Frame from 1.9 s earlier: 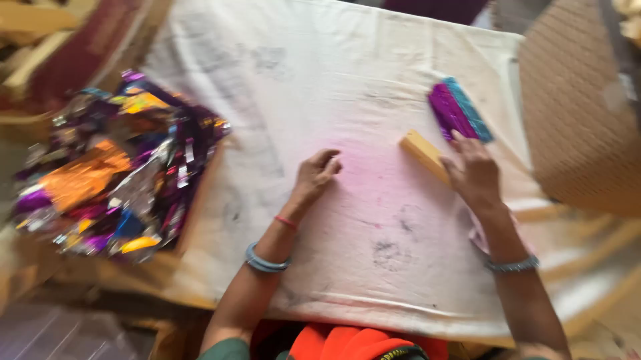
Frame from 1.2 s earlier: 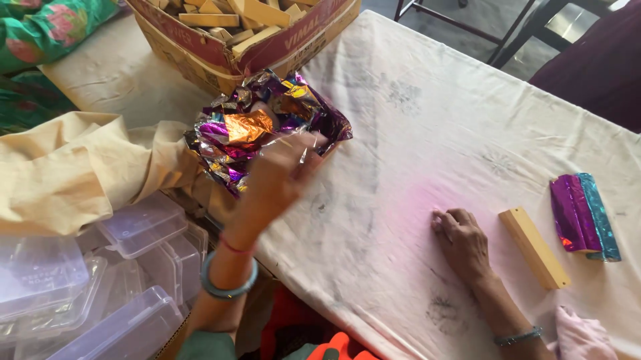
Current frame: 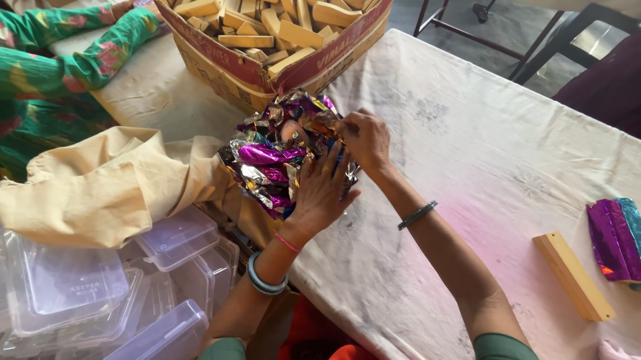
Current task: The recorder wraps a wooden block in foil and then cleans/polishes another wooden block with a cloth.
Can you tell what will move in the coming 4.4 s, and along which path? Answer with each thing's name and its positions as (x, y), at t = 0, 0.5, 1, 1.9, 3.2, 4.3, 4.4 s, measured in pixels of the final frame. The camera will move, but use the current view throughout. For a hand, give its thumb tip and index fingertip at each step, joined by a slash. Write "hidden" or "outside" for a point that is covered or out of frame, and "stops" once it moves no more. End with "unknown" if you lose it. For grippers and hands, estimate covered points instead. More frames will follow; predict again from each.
teal and silver foil sheet: hidden hidden (349, 129) (425, 127) (445, 241) stops
left hand: (357, 194)/(349, 152) (356, 187)/(341, 149) (360, 191)/(342, 150) (358, 191)/(342, 155) (452, 245)/(459, 214) (474, 277)/(482, 237) (474, 279)/(480, 240)
right hand: (337, 125)/(342, 124) (342, 129)/(350, 125) (353, 119)/(359, 122) (502, 128)/(492, 139) (448, 269)/(458, 239) (502, 226)/(507, 224) (501, 224)/(505, 222)

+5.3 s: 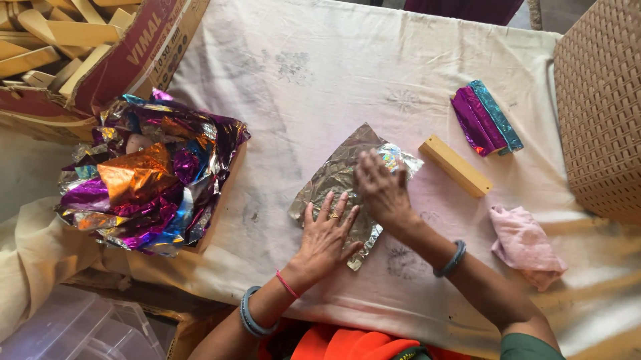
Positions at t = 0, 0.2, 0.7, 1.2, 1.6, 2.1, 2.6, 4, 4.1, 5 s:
wooden block: (455, 166) (455, 166) (455, 166) (455, 166) (455, 166) (455, 166) (455, 166) (368, 152) (367, 154) (359, 148)
teal and silver foil sheet: (349, 190) (351, 189) (351, 192) (360, 180) (364, 182) (365, 193) (360, 194) (354, 193) (354, 192) (349, 187)
left hand: (364, 245)/(357, 205) (364, 244)/(358, 206) (361, 248)/(355, 212) (369, 170)/(371, 148) (367, 169)/(370, 147) (375, 177)/(370, 145) (389, 197)/(389, 158) (347, 205)/(362, 168) (366, 215)/(361, 171) (374, 229)/(384, 200)
right hand: (365, 190)/(366, 166) (370, 194)/(381, 170) (347, 187)/(352, 156) (360, 187)/(353, 173) (378, 219)/(357, 181) (363, 276)/(342, 253) (433, 182)/(437, 161) (382, 170)/(381, 141) (383, 171)/(378, 142) (366, 164)/(373, 145)

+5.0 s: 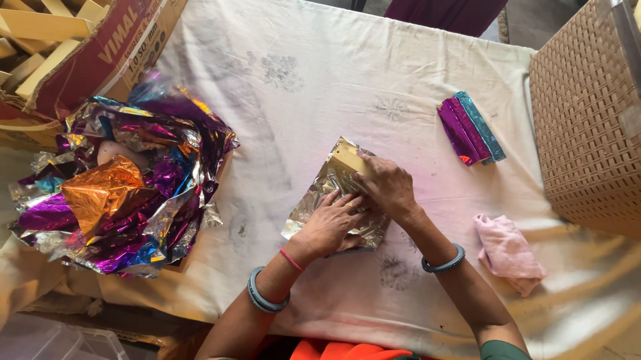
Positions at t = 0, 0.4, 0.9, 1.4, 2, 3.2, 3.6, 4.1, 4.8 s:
wooden block: (356, 162) (359, 169) (367, 173) (365, 171) (358, 177) (354, 179) (358, 188) (356, 186) (366, 190)
teal and silver foil sheet: (338, 198) (343, 208) (348, 205) (342, 212) (335, 206) (337, 216) (340, 224) (340, 222) (345, 224)
left hand: (364, 242)/(374, 212) (365, 241)/(373, 213) (364, 242)/(372, 211) (366, 242)/(372, 212) (354, 241)/(368, 212) (362, 245)/(369, 212) (347, 189)/(349, 161) (330, 171)/(336, 164) (344, 186)/(355, 172)
right hand: (355, 175)/(362, 155) (364, 168)/(375, 150) (379, 165)/(385, 158) (362, 176)/(371, 158) (367, 191)/(365, 164) (367, 183)/(372, 178) (371, 192)/(366, 177) (368, 192)/(366, 180) (371, 193)/(368, 184)

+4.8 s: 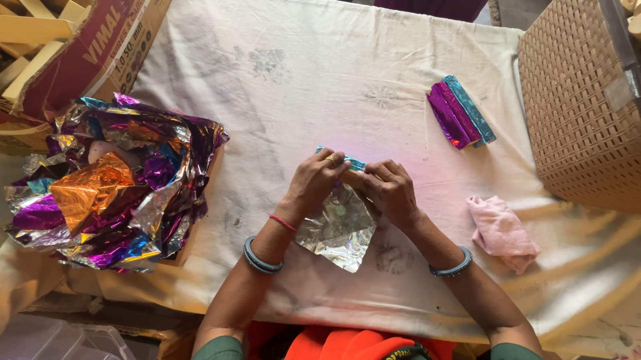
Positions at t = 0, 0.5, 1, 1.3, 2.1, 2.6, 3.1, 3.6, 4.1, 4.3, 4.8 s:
wooden block: (353, 176) (360, 174) (358, 173) (361, 174) (352, 174) (348, 160) (347, 160) (346, 160) (355, 167) stops
teal and silver foil sheet: (340, 214) (349, 194) (348, 197) (350, 194) (343, 195) (341, 182) (343, 174) (342, 181) (345, 186) (343, 187) (347, 184)
left hand: (337, 177)/(347, 162) (338, 180)/(344, 163) (340, 179)/(345, 162) (339, 176)/(345, 163) (334, 188)/(338, 170) (349, 198)/(345, 171) (336, 179)/(335, 170) (325, 170)/(319, 159) (335, 168)/(347, 152) (335, 165)/(348, 151) (335, 186)/(345, 162)
right hand: (363, 182)/(360, 173) (395, 163)/(394, 162) (401, 178)/(405, 177) (378, 163)/(382, 166) (363, 184)/(368, 168) (365, 176)/(368, 156) (366, 176)/(368, 154) (365, 178)/(367, 155) (365, 186)/(365, 160) (358, 184)/(368, 159) (358, 182)/(361, 157)

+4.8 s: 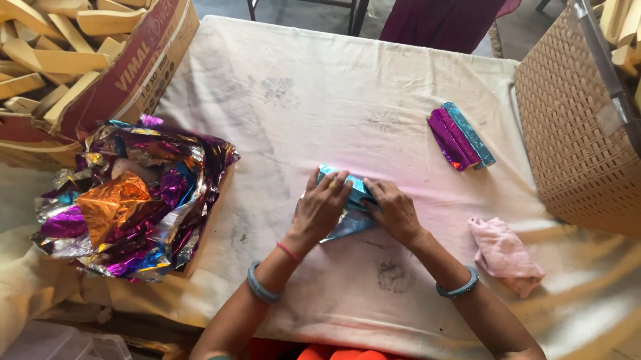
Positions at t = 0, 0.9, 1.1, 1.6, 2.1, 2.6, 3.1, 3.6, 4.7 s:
wooden block: (356, 187) (354, 172) (354, 172) (351, 176) (346, 170) (353, 178) (355, 178) (345, 182) (345, 191)
teal and silver foil sheet: (353, 204) (349, 186) (351, 187) (341, 190) (338, 181) (353, 180) (354, 190) (344, 188) (345, 193)
left hand: (340, 207)/(351, 183) (373, 258)/(377, 232) (373, 257)/(377, 231) (370, 257)/(376, 235) (372, 256)/(376, 232) (344, 187)/(348, 159) (337, 181)/(350, 165) (332, 174)/(333, 151) (332, 199)/(333, 180)
right hand: (363, 202)/(366, 179) (374, 168)/(373, 158) (370, 176)/(371, 172) (363, 186)/(366, 170) (360, 188)/(366, 168) (358, 191)/(364, 171) (359, 190)/(365, 171) (358, 198)/(360, 178) (359, 201)/(361, 182)

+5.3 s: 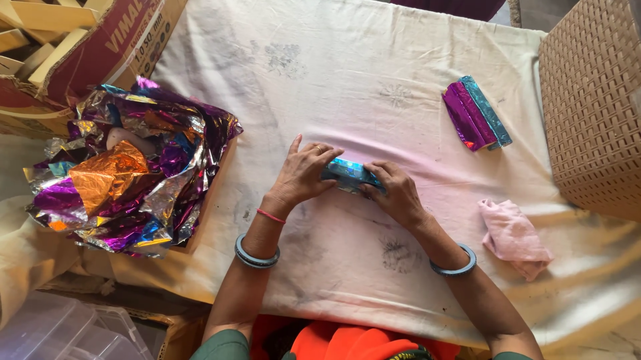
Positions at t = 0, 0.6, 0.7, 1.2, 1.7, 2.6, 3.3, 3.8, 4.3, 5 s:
wooden block: (351, 172) (352, 178) (352, 178) (348, 176) (347, 177) (358, 169) (445, 115) (455, 118) stops
teal and silver foil sheet: (351, 174) (352, 178) (352, 178) (348, 176) (347, 177) (358, 169) (445, 115) (455, 118) stops
left hand: (335, 185)/(342, 152) (328, 182)/(335, 161) (329, 182)/(335, 160) (286, 143)/(289, 128) (306, 176)/(302, 171) (318, 160)/(318, 147) (372, 212)/(369, 207) (373, 208)/(370, 203) (374, 207)/(370, 202) (378, 187)/(376, 189)
right hand: (362, 187)/(366, 164) (380, 171)/(379, 154) (375, 181)/(378, 158) (369, 195)/(372, 170) (369, 195)/(372, 171) (377, 192)/(384, 170) (450, 141)/(464, 126) (450, 151)/(461, 139) (473, 210)/(479, 195) outside

